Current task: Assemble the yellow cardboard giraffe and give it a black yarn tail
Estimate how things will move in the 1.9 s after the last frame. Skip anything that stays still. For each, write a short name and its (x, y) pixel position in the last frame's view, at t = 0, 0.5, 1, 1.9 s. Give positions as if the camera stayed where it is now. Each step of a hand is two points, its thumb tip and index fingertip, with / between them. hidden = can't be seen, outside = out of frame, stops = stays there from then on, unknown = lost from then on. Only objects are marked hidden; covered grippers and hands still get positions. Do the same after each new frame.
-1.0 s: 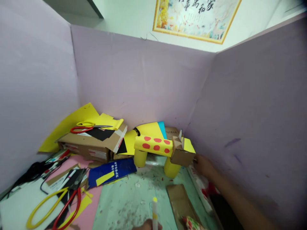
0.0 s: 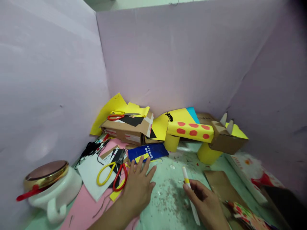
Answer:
white marker with yellow band: (191, 195) (185, 186) (183, 187) hidden
cardboard strip with one blue printed side: (148, 153) (148, 153) (148, 153) (171, 182)
left hand: (151, 183)/(156, 169) (143, 172)/(145, 163) (135, 158)/(140, 149) (167, 193)/(166, 186)
right hand: (184, 184)/(183, 186) (181, 185)/(180, 187) (187, 182)/(189, 173) (188, 182)/(177, 178)

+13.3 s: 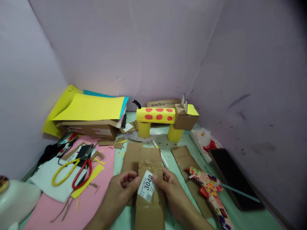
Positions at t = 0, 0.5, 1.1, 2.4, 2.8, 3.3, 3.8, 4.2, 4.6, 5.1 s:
cardboard strip with white 3040 label: (150, 190) (144, 191) (149, 191) (148, 181) (149, 187) (149, 194) (147, 194) (146, 190) stops
left hand: (139, 176)/(139, 177) (120, 186)/(129, 176) (133, 190)/(142, 185) (139, 206)/(151, 203) (137, 184)/(140, 174) (140, 173)/(145, 173) (143, 183)/(149, 186) (131, 161)/(133, 163) (128, 166)/(126, 166) (128, 164)/(127, 162)
right hand: (150, 175)/(149, 170) (163, 181)/(162, 168) (165, 195)/(155, 190) (163, 203)/(153, 199) (164, 209)/(153, 204) (159, 213)/(153, 211) (154, 208)/(155, 205) (155, 212)/(156, 211) stops

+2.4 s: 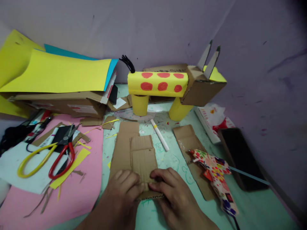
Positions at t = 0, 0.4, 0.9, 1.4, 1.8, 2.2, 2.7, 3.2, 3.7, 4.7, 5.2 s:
cardboard strip with white 3040 label: (144, 167) (145, 175) (144, 185) (142, 184) (141, 178) (141, 177) (142, 177) (147, 178) (150, 181) (149, 174) (150, 174)
left hand: (133, 196)/(147, 192) (128, 177)/(133, 162) (133, 162)/(139, 162) (137, 173)/(144, 176) (121, 147)/(124, 148) (119, 150)/(117, 150) (119, 148)/(118, 145) (132, 210)/(146, 200) (141, 210)/(153, 202) (139, 197)/(144, 203) (138, 194)/(140, 204)
right hand: (161, 192)/(149, 188) (163, 200)/(150, 198) (156, 204)/(150, 205) (150, 198)/(151, 195) (151, 202)/(153, 202) (152, 203)/(154, 203) (153, 203)/(154, 202) (165, 210)/(156, 214) (164, 208)/(152, 199) (164, 194)/(158, 193) (164, 189)/(162, 195)

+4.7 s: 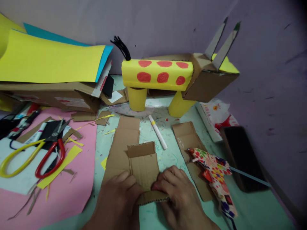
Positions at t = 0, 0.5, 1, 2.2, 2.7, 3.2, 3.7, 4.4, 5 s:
cardboard strip with one blue printed side: (120, 152) (120, 152) (120, 152) (120, 152) (120, 152) (120, 152) (120, 152) (120, 152) (123, 165)
cardboard strip with white 3040 label: (145, 174) (146, 174) (148, 188) (147, 204) (147, 207) (147, 209) (147, 207) (148, 197) (149, 190)
left hand: (133, 199)/(138, 205) (133, 195)/(134, 206) (123, 157)/(127, 140) (135, 164)/(138, 166) (130, 171)/(139, 172) (130, 175)/(138, 171) (128, 174)/(132, 176) (126, 151)/(115, 135) (128, 150)/(117, 140)
right hand: (160, 195)/(153, 194) (160, 190)/(158, 197) (166, 161)/(162, 144) (157, 169)/(152, 161) (158, 174)/(149, 167) (147, 177)/(144, 168) (157, 175)/(150, 166) (160, 160)/(153, 153) (160, 157)/(156, 154)

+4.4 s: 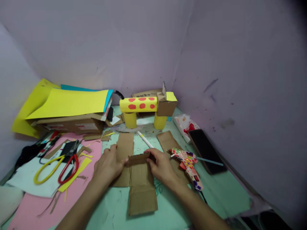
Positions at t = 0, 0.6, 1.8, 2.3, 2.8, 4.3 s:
cardboard strip with one blue printed side: (123, 158) (123, 158) (116, 164) (144, 173) (143, 170) (143, 168)
cardboard strip with white 3040 label: (142, 184) (143, 179) hidden (116, 147) stops
left hand: (125, 156)/(116, 146) (126, 155)/(118, 150) (117, 155)/(115, 148) (142, 163)/(139, 157) (135, 201)/(144, 187) (135, 192)/(139, 200)
right hand: (150, 159)/(144, 154) (149, 156)/(146, 154) (146, 138)/(142, 134) (161, 192)/(153, 187) (159, 196)/(150, 192) (157, 185)/(149, 186)

